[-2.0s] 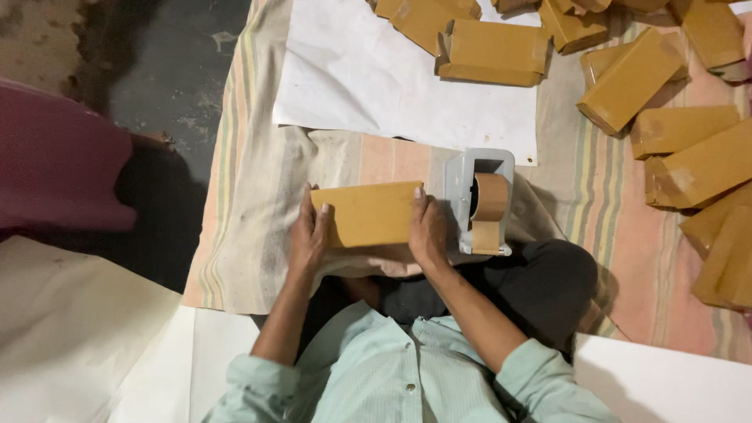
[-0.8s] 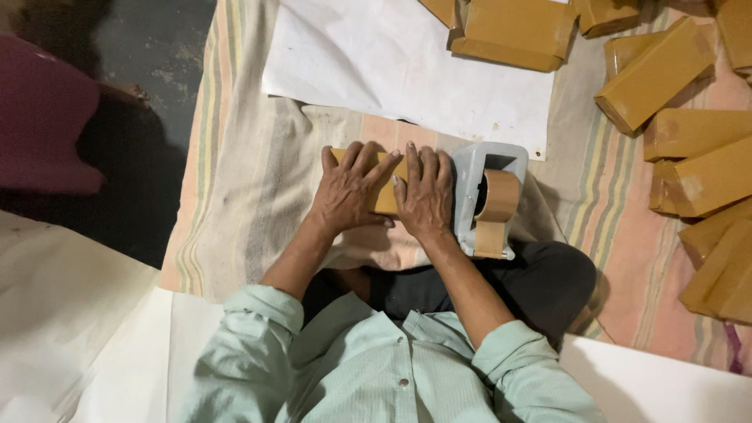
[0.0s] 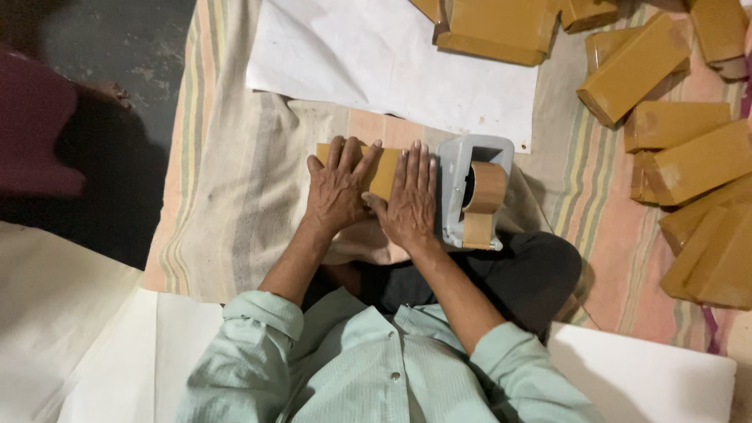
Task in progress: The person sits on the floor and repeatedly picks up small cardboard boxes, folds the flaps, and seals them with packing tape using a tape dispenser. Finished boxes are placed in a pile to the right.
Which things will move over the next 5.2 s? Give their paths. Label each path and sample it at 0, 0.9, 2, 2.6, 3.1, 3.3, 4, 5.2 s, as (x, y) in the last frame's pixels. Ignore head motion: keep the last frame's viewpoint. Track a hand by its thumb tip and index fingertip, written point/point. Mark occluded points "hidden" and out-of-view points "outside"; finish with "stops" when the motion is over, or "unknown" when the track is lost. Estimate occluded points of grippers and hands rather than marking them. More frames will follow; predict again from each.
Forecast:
brown cardboard box: (371, 174) (372, 174) (371, 172) (370, 174) (346, 197) (349, 202) (358, 186) (673, 105)
left hand: (373, 214)/(374, 145) (365, 242)/(339, 197) (388, 225)/(383, 182) (363, 217)/(367, 140) (385, 229)/(370, 150) (394, 226)/(378, 148) (300, 188)/(294, 165) (365, 180)/(355, 152)
right hand: (362, 195)/(406, 150) (374, 173)/(400, 136) (393, 183)/(414, 146) (369, 214)/(407, 147) (381, 181)/(389, 145) (377, 210)/(384, 153) (402, 188)/(421, 143) (473, 112)/(470, 97)

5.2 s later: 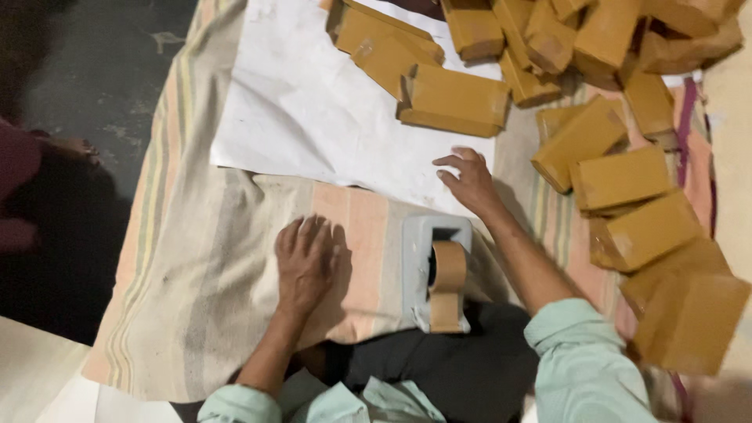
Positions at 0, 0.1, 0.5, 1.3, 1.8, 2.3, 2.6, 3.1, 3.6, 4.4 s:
brown cardboard box: (390, 62) (390, 62) (390, 62) (425, 85) (450, 65) (324, 283) (329, 326) (341, 341) (340, 342) (329, 348)
brown cardboard box with open flaps: (454, 101) (454, 101) (457, 98) (468, 124) stops
left hand: (336, 251)/(325, 225) (346, 249)/(328, 215) (349, 251)/(332, 216) (346, 249)/(330, 214) (346, 249)/(329, 213) (300, 242)/(277, 209) (312, 272)/(299, 241) (310, 262)/(323, 255) (327, 263)/(328, 261) (359, 300)/(362, 285)
right hand: (442, 177)/(438, 163) (437, 170)/(424, 156) (440, 140)/(435, 119) (457, 116)/(466, 99) (489, 110)/(501, 101) (351, 316)/(355, 289) (350, 283)/(368, 235) (369, 264)/(363, 269) (358, 269)/(358, 257) (440, 303)/(441, 287)

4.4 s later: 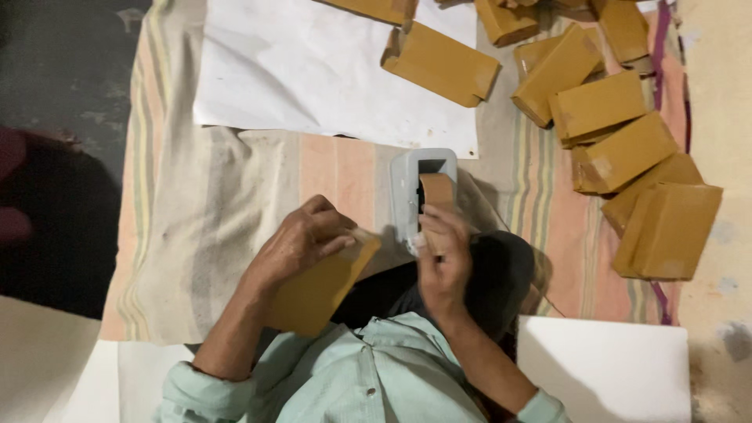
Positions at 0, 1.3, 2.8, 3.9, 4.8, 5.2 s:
brown cardboard box: (320, 282) (350, 294) (311, 272) (320, 284) (301, 304) (300, 283)
left hand: (347, 243)/(348, 229) (393, 267)/(419, 245) (324, 259)/(290, 224) (320, 294)/(316, 274) (306, 313)/(306, 263) (281, 304)/(292, 250)
right hand: (423, 238)/(422, 222) (451, 265)/(449, 278) (368, 268)/(370, 276) (339, 273)/(339, 286) (313, 292)/(314, 289) (321, 273)/(328, 249)

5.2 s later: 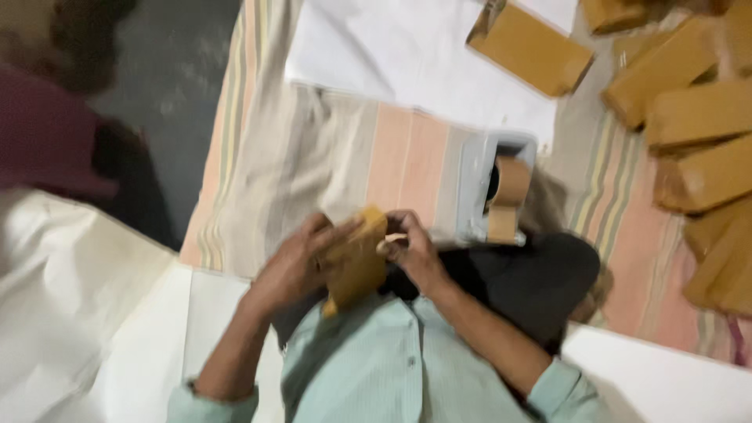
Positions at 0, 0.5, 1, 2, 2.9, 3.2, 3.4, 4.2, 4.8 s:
brown cardboard box: (356, 261) (354, 273) (371, 183) (376, 186) (376, 189) (372, 192) (370, 193) (367, 197) (373, 184)
left hand: (340, 273)/(358, 224) (363, 251)/(359, 217) (327, 166)/(326, 162) (410, 221)/(407, 146) (416, 223)/(404, 149) (413, 227)/(408, 155) (410, 231)/(409, 158) (411, 231)/(418, 154) (326, 167)/(329, 179)
right hand: (376, 254)/(384, 235) (354, 277)/(364, 238) (403, 205)/(420, 187) (425, 225)/(440, 190) (440, 207)/(434, 200) (433, 191)/(429, 192) (431, 188)/(428, 188) (406, 195)/(418, 180) (419, 179)/(427, 161)

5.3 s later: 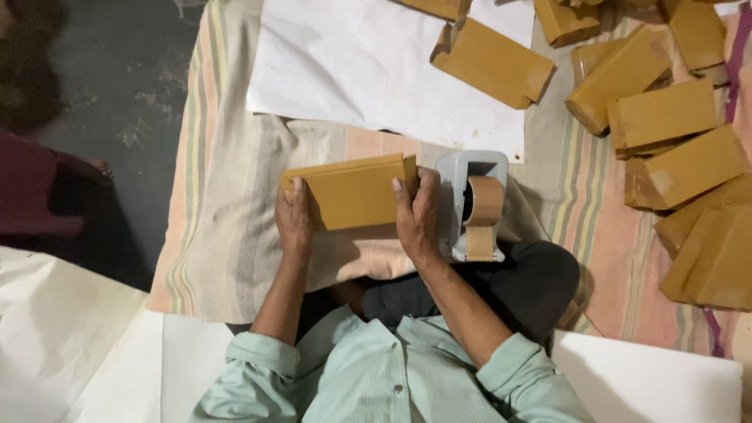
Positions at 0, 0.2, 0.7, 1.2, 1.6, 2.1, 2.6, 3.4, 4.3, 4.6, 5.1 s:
brown cardboard box: (349, 193) (346, 191) (364, 193) (369, 194) (373, 197) (369, 195) (370, 191) (371, 203) (377, 187) (371, 185) (377, 181)
left hand: (296, 178)/(300, 177) (299, 177)/(306, 182) (338, 178)/(300, 158) (376, 223)/(330, 170) (375, 204)/(339, 155) (386, 228)/(343, 159) (338, 217)/(340, 177) (342, 226)/(312, 208) (364, 192)/(333, 160) (418, 167)/(409, 133) (397, 246)/(387, 204)
right hand: (397, 177)/(412, 167) (396, 181)/(408, 156) (400, 188)/(421, 157) (396, 197)/(408, 162) (398, 194)/(409, 161) (397, 195)/(407, 161) (392, 213)/(419, 168) (412, 198)/(428, 170) (398, 188)/(430, 159) (411, 186)/(429, 159) (423, 187)/(434, 156)

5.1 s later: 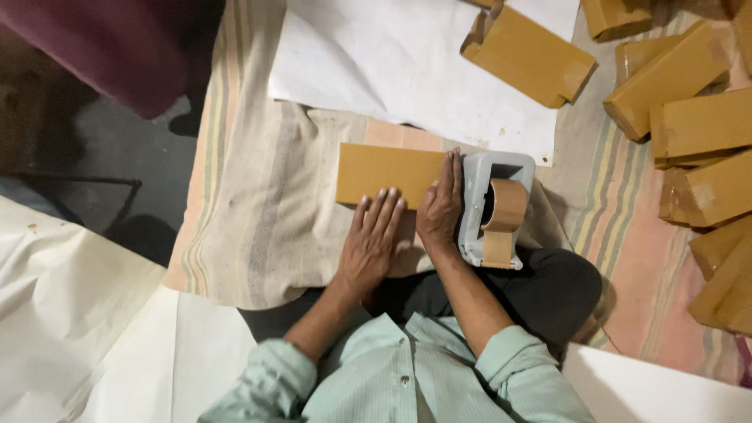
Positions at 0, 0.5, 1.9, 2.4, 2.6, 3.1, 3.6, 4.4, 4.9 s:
left hand: (408, 241)/(400, 199) (390, 215)/(380, 146) (388, 219)/(379, 147) (378, 214)/(380, 146) (377, 216)/(381, 147) (368, 211)/(380, 147) (382, 223)/(372, 160) (383, 216)/(356, 148) (392, 188)/(375, 153)
right hand: (437, 185)/(450, 154) (386, 194)/(417, 159) (389, 220)/(428, 186) (391, 218)/(416, 153) (395, 216)/(416, 151) (398, 218)/(414, 152) (399, 219)/(412, 159) (391, 227)/(412, 156) (391, 209)/(408, 153)

